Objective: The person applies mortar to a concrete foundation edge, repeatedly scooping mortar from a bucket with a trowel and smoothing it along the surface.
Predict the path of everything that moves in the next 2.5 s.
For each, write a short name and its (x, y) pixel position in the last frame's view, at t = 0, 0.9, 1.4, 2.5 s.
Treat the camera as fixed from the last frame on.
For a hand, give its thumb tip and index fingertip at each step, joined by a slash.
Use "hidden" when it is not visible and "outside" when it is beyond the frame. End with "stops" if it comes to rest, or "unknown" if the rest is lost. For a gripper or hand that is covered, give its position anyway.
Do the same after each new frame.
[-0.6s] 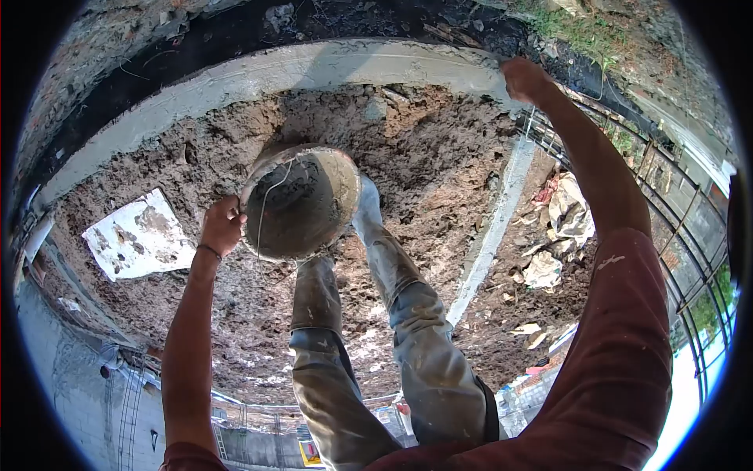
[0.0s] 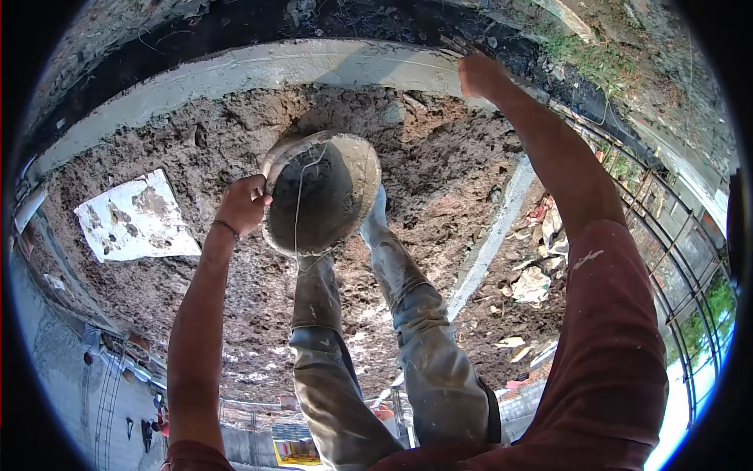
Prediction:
mortar trowel: (461, 51) (483, 149) (472, 149) (510, 156)
left hand: (268, 196)/(262, 192) (261, 193)/(258, 191) (259, 196)/(257, 194) (251, 198)/(257, 192)
right hand: (469, 82)/(468, 75) (481, 131)/(483, 122) (473, 126)/(473, 126) (518, 138)/(517, 141)

